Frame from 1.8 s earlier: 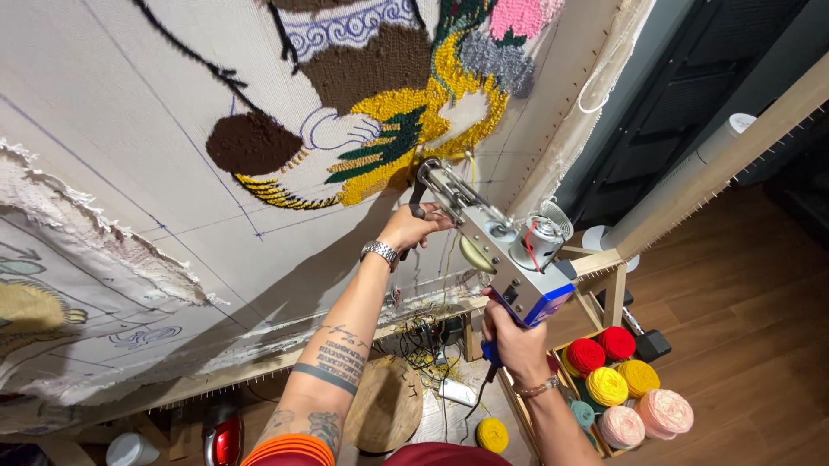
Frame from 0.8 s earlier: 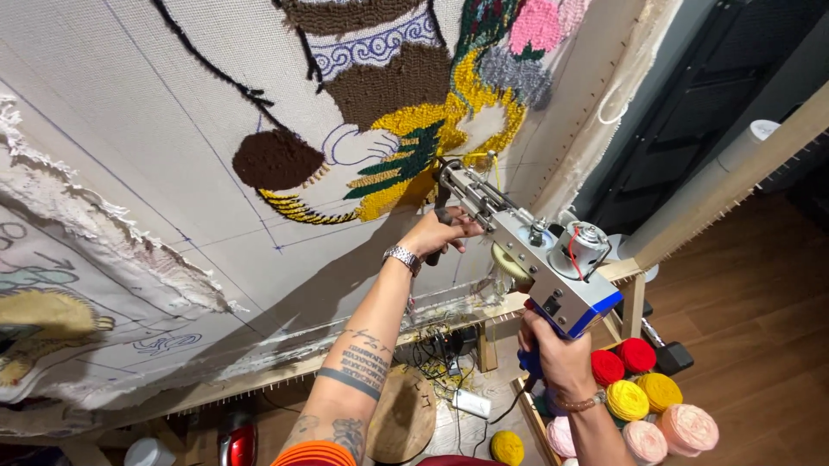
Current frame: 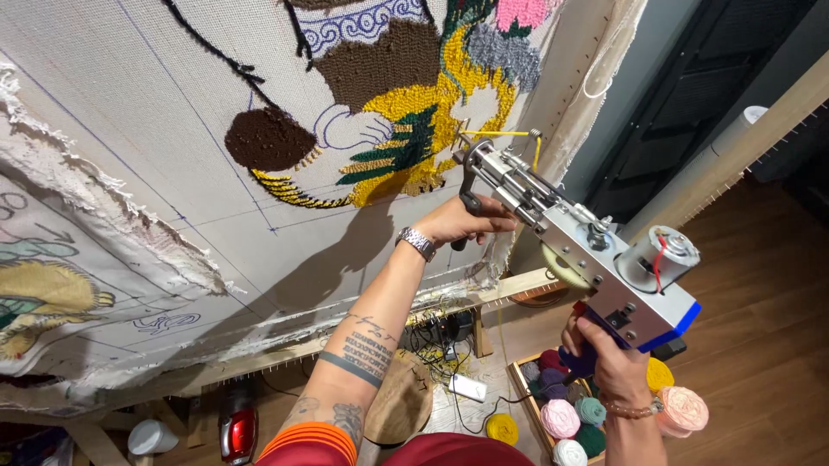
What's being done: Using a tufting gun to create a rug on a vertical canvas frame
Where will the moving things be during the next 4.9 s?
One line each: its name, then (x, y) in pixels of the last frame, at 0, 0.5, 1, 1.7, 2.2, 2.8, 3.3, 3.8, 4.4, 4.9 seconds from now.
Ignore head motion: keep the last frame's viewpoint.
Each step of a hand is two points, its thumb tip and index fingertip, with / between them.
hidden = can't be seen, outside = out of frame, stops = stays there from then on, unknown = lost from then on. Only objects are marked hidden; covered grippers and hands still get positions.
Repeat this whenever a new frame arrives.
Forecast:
silver and blue tufting gun: (596, 263) (554, 261) (556, 261) (526, 245) (516, 241) (524, 231) (544, 225) (612, 252) (639, 258) (623, 254)
left hand: (511, 228)/(513, 227) (487, 247)/(491, 244) (488, 246)/(490, 244) (469, 215)/(467, 216) (462, 206)/(463, 206) (469, 192)/(462, 189) (479, 206)/(460, 202) (518, 218)/(524, 223) (432, 172)/(425, 164) (433, 180)/(430, 182)
right hand: (581, 316)/(585, 319) (548, 313)/(560, 320) (548, 313)/(554, 316) (514, 291)/(513, 299) (500, 295)/(494, 289) (507, 273)/(500, 261) (528, 279)/(530, 290) (601, 315)/(607, 324) (627, 323)/(632, 346) (616, 324)/(620, 348)

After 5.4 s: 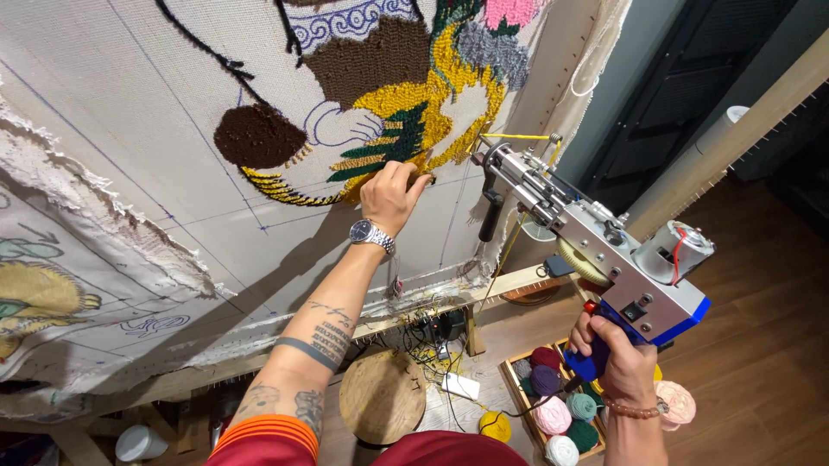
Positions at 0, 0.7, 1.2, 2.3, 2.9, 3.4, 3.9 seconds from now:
silver and blue tufting gun: (600, 251) (594, 250) (598, 252) (599, 257) (586, 256) (579, 258) (553, 256)
left hand: (429, 177)/(414, 175) (425, 175)/(417, 169) (427, 198)/(424, 197) (425, 191)/(424, 190) (425, 201)/(402, 208) (443, 255)/(445, 251) (487, 239)/(487, 244)
right hand: (593, 317)/(598, 343) (586, 316)/(595, 329) (591, 318)/(594, 321) (593, 324)/(600, 322) (583, 324)/(590, 324) (576, 326)/(580, 326) (553, 320)/(556, 323)

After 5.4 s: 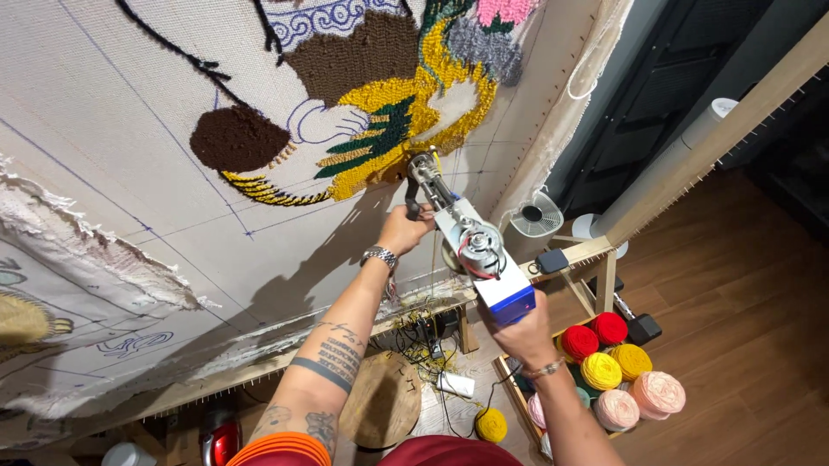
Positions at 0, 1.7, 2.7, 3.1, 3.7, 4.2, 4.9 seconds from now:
silver and blue tufting gun: (474, 243) (496, 226) (580, 253) (547, 254) (530, 239) (501, 235) (504, 232)
left hand: (440, 225)/(433, 212) (444, 189)/(432, 183) (500, 231)/(502, 235) (478, 253)/(480, 255) (471, 239)/(471, 242) (453, 217)/(446, 209) (454, 207)/(447, 206)
right hand: (478, 305)/(489, 298) (490, 290)/(490, 276) (576, 321)/(579, 315) (552, 316)/(554, 320) (531, 299)/(534, 303) (497, 305)/(514, 284) (496, 294)/(497, 308)

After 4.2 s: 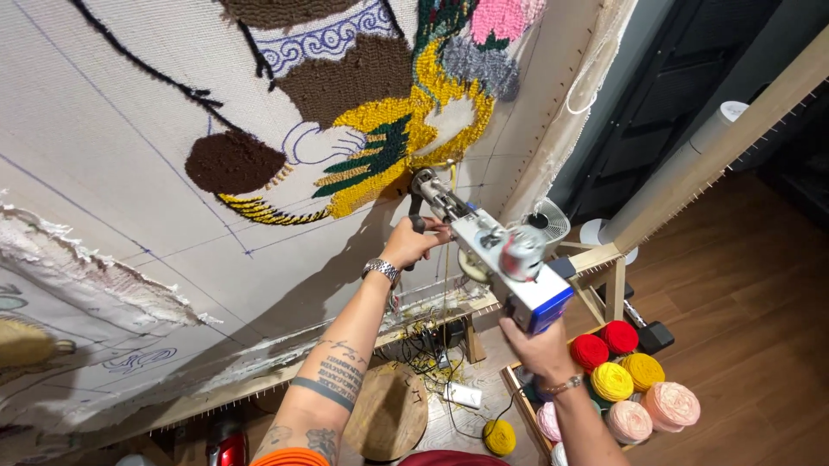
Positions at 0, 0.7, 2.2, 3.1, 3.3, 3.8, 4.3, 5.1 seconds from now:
silver and blue tufting gun: (499, 255) (502, 252) (492, 243) (558, 272) (582, 279) (547, 279) (528, 270) (505, 253)
left hand: (451, 236)/(445, 227) (450, 228)/(444, 226) (414, 197)/(376, 209) (480, 256)/(489, 247) (504, 255)/(509, 255) (479, 277)/(477, 280) (466, 266)/(466, 269) (448, 223)/(440, 243)
right hand: (495, 327)/(512, 306) (495, 316)/(496, 330) (485, 316)/(488, 313) (560, 348)/(560, 330) (582, 354)/(581, 341) (553, 350)/(556, 348) (530, 337)/(532, 343) (495, 313)/(482, 307)

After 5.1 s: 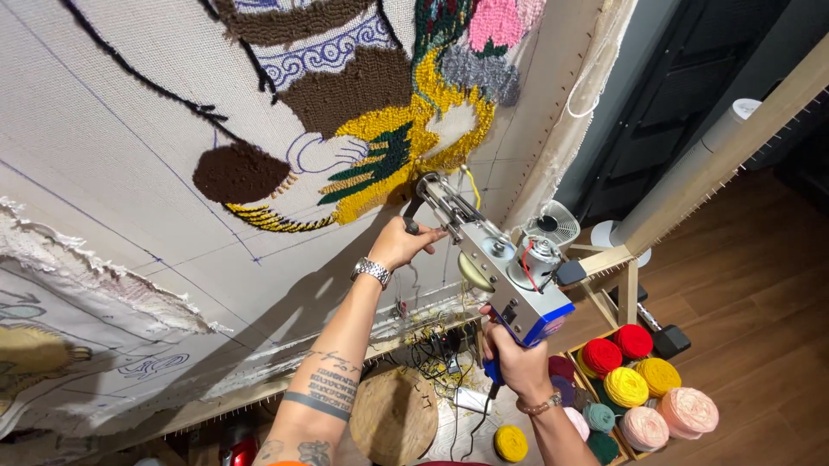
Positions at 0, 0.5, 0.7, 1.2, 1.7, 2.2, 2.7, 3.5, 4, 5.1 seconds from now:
silver and blue tufting gun: (501, 263) (499, 254) (503, 254) (506, 252) (548, 272) (585, 286) (594, 295) (556, 300) (560, 303) (532, 292)
left hand: (445, 233)/(437, 253) (444, 222)/(437, 237) (441, 219)/(430, 240) (441, 214)/(420, 231) (477, 255)/(478, 254) (504, 255)/(503, 255) (431, 205)/(447, 210) (448, 256)/(450, 234) (445, 257)/(450, 246) (473, 273)/(468, 272)
right hand: (491, 324)/(478, 318) (494, 322)/(492, 329) (491, 319)/(483, 320) (494, 316)/(489, 332) (546, 348)/(547, 343) (578, 363)/(576, 346) (587, 369)/(593, 366) (559, 380)/(559, 379) (556, 380)/(562, 385) (528, 369)/(529, 375)

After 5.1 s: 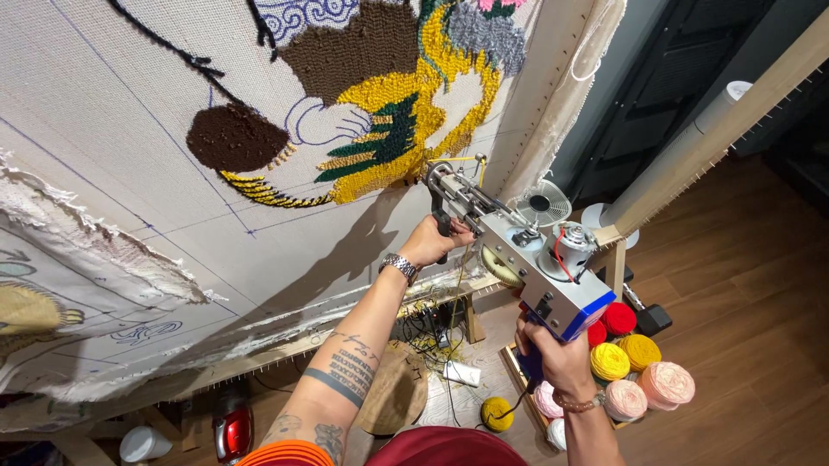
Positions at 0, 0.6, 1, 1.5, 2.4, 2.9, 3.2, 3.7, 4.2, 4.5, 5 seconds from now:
silver and blue tufting gun: (531, 255) (514, 243) (484, 239) (491, 228) (523, 233) (567, 245) (589, 250) (604, 262) (608, 271) (589, 263) (555, 249)
left hand: (472, 238)/(468, 237) (453, 232)/(447, 222) (440, 204)/(424, 209) (428, 185)/(387, 196) (459, 207)/(452, 204) (499, 226)/(499, 228) (502, 223)/(503, 222) (434, 160)/(438, 162) (498, 249)/(480, 207) (515, 253)/(515, 244) (471, 263)/(473, 265)
right hand: (526, 326)/(527, 332) (510, 309)/(512, 304) (475, 310)/(497, 290) (479, 289)/(474, 297) (508, 299)/(511, 311) (561, 320)/(561, 313) (580, 329)/(581, 322) (596, 341)/(596, 327) (603, 349)/(607, 345) (611, 340)/(608, 329) (617, 299)/(621, 300)

